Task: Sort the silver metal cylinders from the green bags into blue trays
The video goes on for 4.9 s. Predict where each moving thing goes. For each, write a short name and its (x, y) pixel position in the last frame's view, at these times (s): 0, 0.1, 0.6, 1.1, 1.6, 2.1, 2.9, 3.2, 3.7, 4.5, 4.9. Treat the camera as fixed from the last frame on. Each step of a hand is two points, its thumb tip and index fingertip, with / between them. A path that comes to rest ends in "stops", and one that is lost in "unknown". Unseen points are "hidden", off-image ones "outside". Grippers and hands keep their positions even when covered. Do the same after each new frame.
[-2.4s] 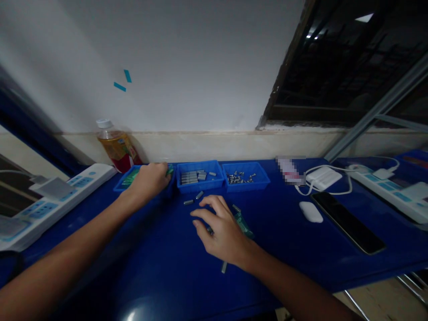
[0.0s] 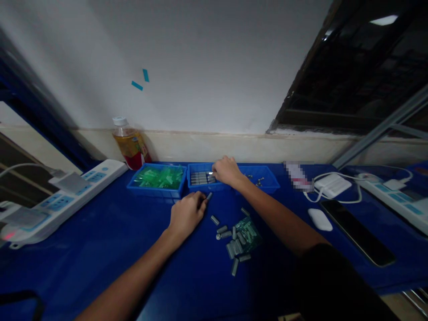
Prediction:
silver metal cylinder: (209, 196) (209, 196) (210, 200) (210, 201) (222, 213) (217, 210) (217, 209) (218, 211) (219, 173) hidden hidden
left hand: (206, 201)/(204, 200) (208, 200)/(203, 199) (206, 203)/(206, 202) (207, 203)/(206, 203) (217, 210)/(216, 219) (216, 215)/(217, 214) (214, 214)/(217, 210) (214, 211)/(213, 217) (212, 223)/(221, 221) (213, 210)/(210, 208) (215, 218)/(218, 210)
right hand: (213, 173)/(215, 172) (214, 174)/(215, 173) (214, 171)/(215, 169) (215, 172)/(210, 174) (224, 216)/(220, 215) (225, 213)/(223, 213) (225, 210)/(219, 211) (218, 218)/(216, 211) (222, 176)/(221, 174) (215, 221)/(209, 215) (220, 210)/(221, 212)

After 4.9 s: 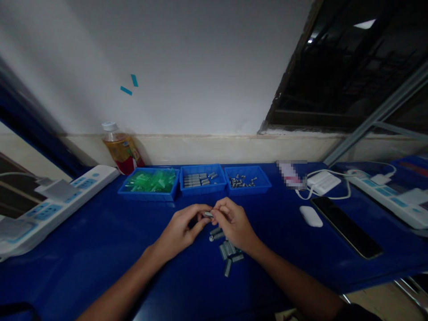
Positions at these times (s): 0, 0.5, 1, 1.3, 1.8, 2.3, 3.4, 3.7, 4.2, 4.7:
silver metal cylinder: (208, 214) (206, 215) (208, 213) (208, 213) (215, 176) hidden hidden hidden hidden hidden
small shiny metal cap: (211, 238) (211, 238) (211, 238) (211, 238) (207, 225) hidden (208, 213) (225, 195) hidden hidden
silver metal cylinder: (215, 231) (215, 231) (215, 231) (215, 231) (215, 231) (215, 231) (215, 231) (215, 231) (206, 210) (209, 212)
left hand: (207, 220)/(211, 212) (204, 214)/(200, 225) (205, 215)/(204, 221) (207, 214)/(205, 224) (208, 229)/(210, 226) (207, 214)/(205, 216) (208, 214)/(208, 221) (212, 226)/(213, 219) (202, 210)/(199, 219) (206, 221)/(209, 209)
right hand: (213, 212)/(213, 214) (210, 217)/(208, 219) (212, 217)/(211, 208) (211, 213)/(210, 211) (215, 176)/(215, 172) (207, 223)/(202, 216) (210, 218)/(208, 214) (228, 197)/(227, 197) (210, 221)/(210, 214) (213, 215)/(211, 221)

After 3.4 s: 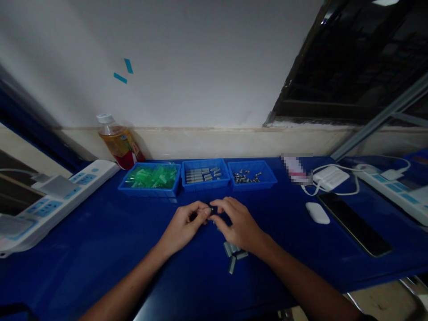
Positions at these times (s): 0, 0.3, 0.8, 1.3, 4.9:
small shiny metal cap: (211, 210) (230, 191) hidden hidden hidden
silver metal cylinder: (219, 226) (219, 226) (211, 206) (213, 208) (224, 205)
left hand: (211, 211)/(212, 218) (216, 223)/(217, 215) (205, 206)/(203, 215) (209, 218)/(213, 206) (208, 232)/(213, 213)
right hand: (214, 215)/(211, 210) (232, 194)/(231, 194) (214, 218)/(214, 211) (217, 212)/(215, 218) (223, 204)/(221, 202)

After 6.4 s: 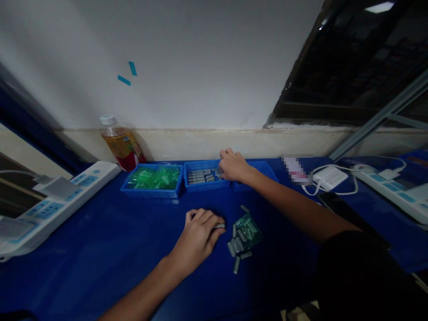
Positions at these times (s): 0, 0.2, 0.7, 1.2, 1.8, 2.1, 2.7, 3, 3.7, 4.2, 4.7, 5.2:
silver metal cylinder: (220, 226) (217, 224) (212, 214) (215, 215) (213, 215) (212, 218) (216, 213) (220, 178) (212, 172) hidden hidden hidden
left hand: (222, 229)/(224, 227) (220, 229)/(223, 227) (209, 214)/(212, 201) (211, 219)/(215, 214) (207, 215)/(208, 216) (208, 221)/(213, 217) (210, 220)/(211, 227) (241, 268)/(245, 253) (214, 260)/(232, 254) (213, 242)/(227, 235) (200, 214)/(206, 209) (206, 209)/(207, 213)
right hand: (221, 176)/(222, 172) (221, 175)/(221, 167) (216, 224)/(211, 215) (218, 215)/(218, 222) (215, 219)/(213, 216) (218, 216)/(213, 221) (219, 216)/(215, 212) (223, 183)/(221, 183) (216, 176)/(216, 177) (216, 177)/(213, 176) (210, 183)/(210, 180) (217, 223)/(212, 216)

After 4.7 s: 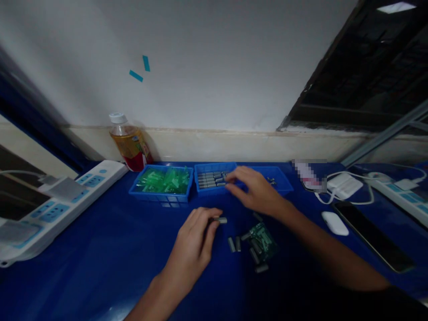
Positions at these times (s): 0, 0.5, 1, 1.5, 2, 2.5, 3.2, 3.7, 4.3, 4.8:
silver metal cylinder: (222, 219) (227, 225) (227, 223) (227, 224) (229, 225) (229, 178) hidden hidden hidden hidden
silver metal cylinder: (231, 244) (231, 244) (231, 244) (231, 244) (231, 244) (232, 243) (230, 237) (229, 236) (219, 219) (217, 215)
left hand: (216, 224)/(223, 218) (222, 217)/(222, 222) (224, 223)/(227, 224) (225, 230)/(229, 223) (223, 223)/(225, 236) (231, 247)/(241, 237) (229, 243)/(237, 234) (231, 242)/(235, 233) (222, 224)/(223, 217) (221, 220)/(220, 212)
right hand: (226, 189)/(225, 185) (234, 233)/(229, 227) (233, 227)/(232, 223) (233, 225)/(232, 228) (235, 225)/(234, 222) (231, 183)/(232, 180) (228, 185)/(230, 183) (227, 185)/(228, 182) (223, 178)/(224, 182) (224, 179)/(224, 182)

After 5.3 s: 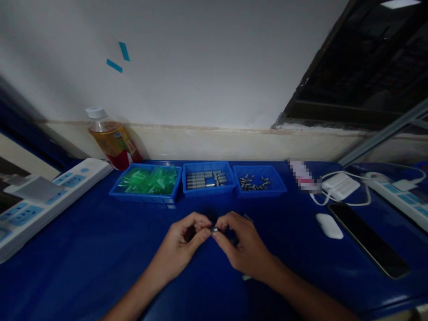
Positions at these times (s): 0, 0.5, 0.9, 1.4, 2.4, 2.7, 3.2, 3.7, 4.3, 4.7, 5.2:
silver metal cylinder: (214, 229) (214, 230) (212, 176) (210, 179) hidden hidden hidden hidden hidden hidden hidden
silver metal cylinder: (223, 243) (223, 243) (223, 243) (225, 242) (216, 228) (213, 225) (211, 174) (209, 177) hidden hidden hidden
silver metal cylinder: (234, 240) (234, 240) (234, 240) (234, 240) (234, 240) (234, 240) (234, 240) (222, 239) (215, 232) (212, 232) (211, 227)
left hand: (212, 231)/(210, 232) (210, 226)/(206, 244) (211, 226)/(203, 246) (223, 267)/(228, 254) (211, 233)/(213, 229) (209, 228)/(211, 225) (233, 270)/(245, 246) (213, 248)/(226, 243) (211, 232)/(214, 218) (212, 236)/(214, 232) (208, 229)/(211, 225)
right hand: (217, 231)/(219, 236) (215, 235)/(210, 231) (217, 178)/(213, 178) (216, 181)/(216, 188) (222, 232)/(217, 232) (217, 229)/(212, 226) (214, 175)/(213, 175) (211, 176)/(210, 180) (217, 241)/(214, 239) (221, 233)/(216, 229) (219, 224)/(209, 223)

